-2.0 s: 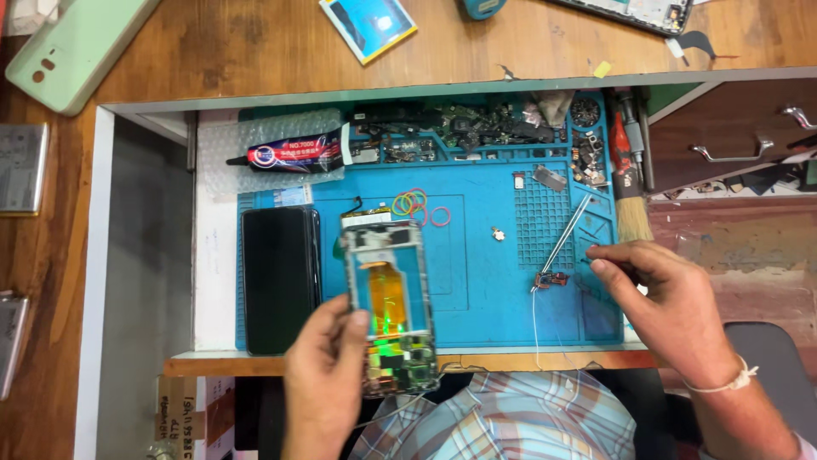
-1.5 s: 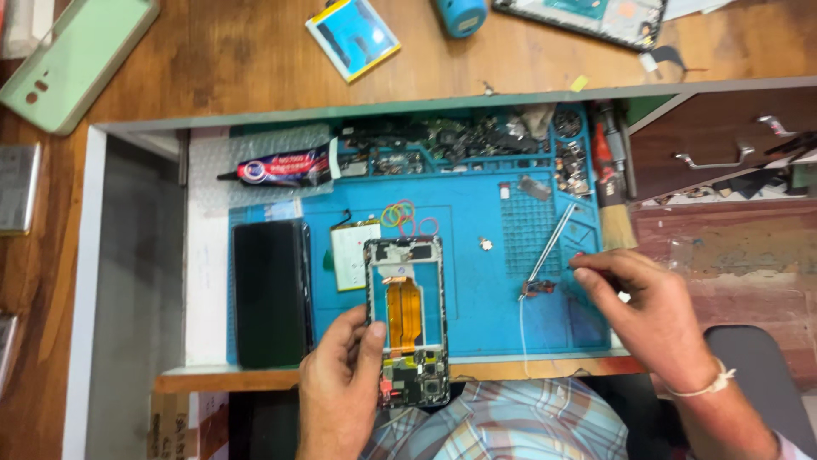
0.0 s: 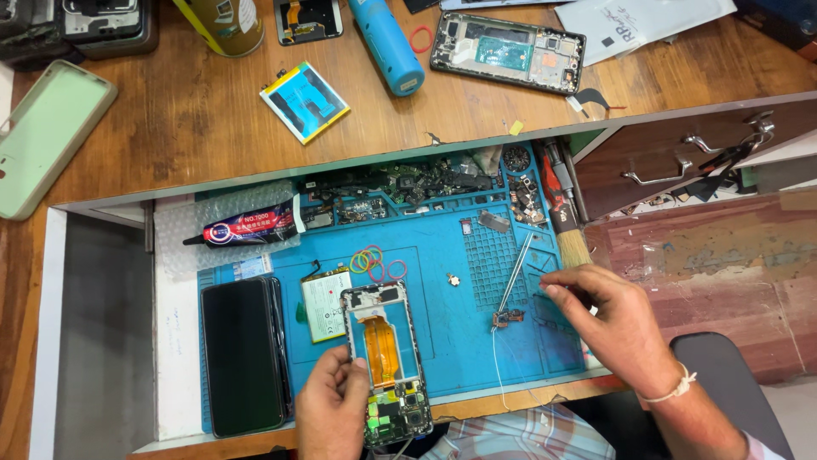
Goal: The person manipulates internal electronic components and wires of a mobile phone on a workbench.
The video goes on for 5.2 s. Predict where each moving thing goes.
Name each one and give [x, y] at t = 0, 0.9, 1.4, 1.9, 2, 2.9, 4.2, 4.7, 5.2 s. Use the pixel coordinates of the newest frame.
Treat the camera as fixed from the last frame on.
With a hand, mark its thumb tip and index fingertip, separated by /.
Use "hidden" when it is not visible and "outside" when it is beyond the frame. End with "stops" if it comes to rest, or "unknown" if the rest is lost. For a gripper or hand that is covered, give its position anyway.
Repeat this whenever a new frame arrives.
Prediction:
opened phone frame with orange flex cable: [387, 363] [324, 373] [260, 386] [262, 392] [263, 391] [266, 398] [275, 404] [276, 413] [291, 406]
small circuit board with white wire: [509, 318] [504, 322] [551, 279] [610, 244] [613, 237] hidden [487, 366] stops
white battery with red dot and yellow edges: [325, 305] [325, 305] [325, 305] [325, 305] [325, 305] [325, 305] [426, 242] [422, 261] [399, 274]
left hand: [361, 362]/[360, 353] [297, 379]/[303, 356] [233, 400]/[240, 368] [233, 406]/[241, 373] [234, 406]/[242, 374] [235, 413]/[238, 384] [242, 420]/[247, 395] [243, 431]/[249, 406] [259, 419]/[263, 394]
right hand: [551, 292]/[547, 280] [520, 333]/[515, 311] [564, 291]/[554, 289] [620, 257]/[610, 250] [636, 251]/[625, 242] [468, 306]/[464, 272] [449, 225]/[434, 227] [444, 245]/[427, 248] [415, 274]/[404, 264]

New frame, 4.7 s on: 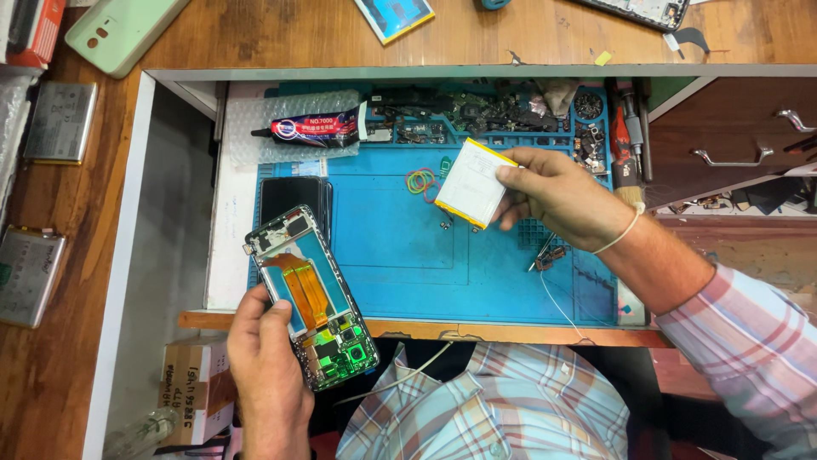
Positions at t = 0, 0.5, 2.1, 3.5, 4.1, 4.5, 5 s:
opened phone frame with orange flex cable: [311, 296] [324, 296] [371, 255] [375, 152] [379, 145] stops
white battery with red dot and yellow edges: [476, 183] [453, 186] [298, 33] stops
left hand: [281, 304]/[288, 284] [295, 299]/[302, 280] [344, 258]/[351, 243] [351, 149]/[358, 139] [358, 139]/[365, 129] stops
right hand: [502, 170]/[482, 174] [468, 189]/[458, 179] [466, 33]/[491, 36] [507, 373]/[495, 330] [514, 374]/[500, 345] [514, 367]/[501, 336] [509, 357]/[499, 327]

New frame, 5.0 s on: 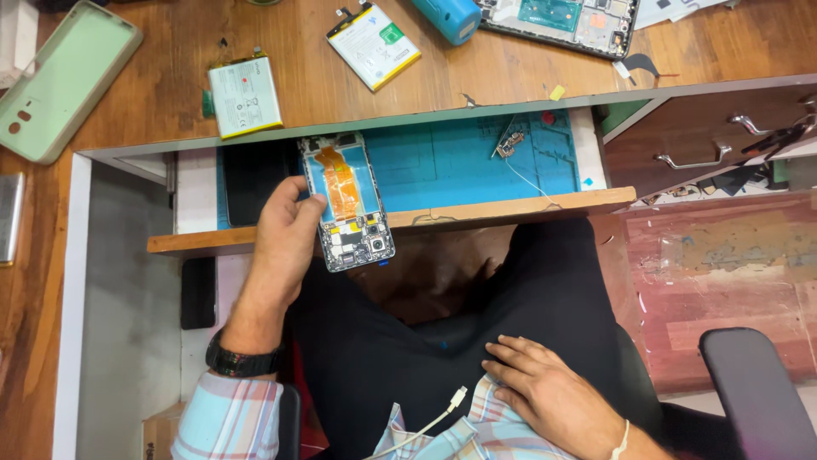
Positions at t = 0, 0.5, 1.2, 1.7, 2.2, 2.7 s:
right hand: [499, 396]/[486, 364] [493, 401]/[480, 366] [503, 430]/[488, 392] [501, 423]/[487, 386] [505, 424]/[487, 385] [508, 411]/[492, 372]

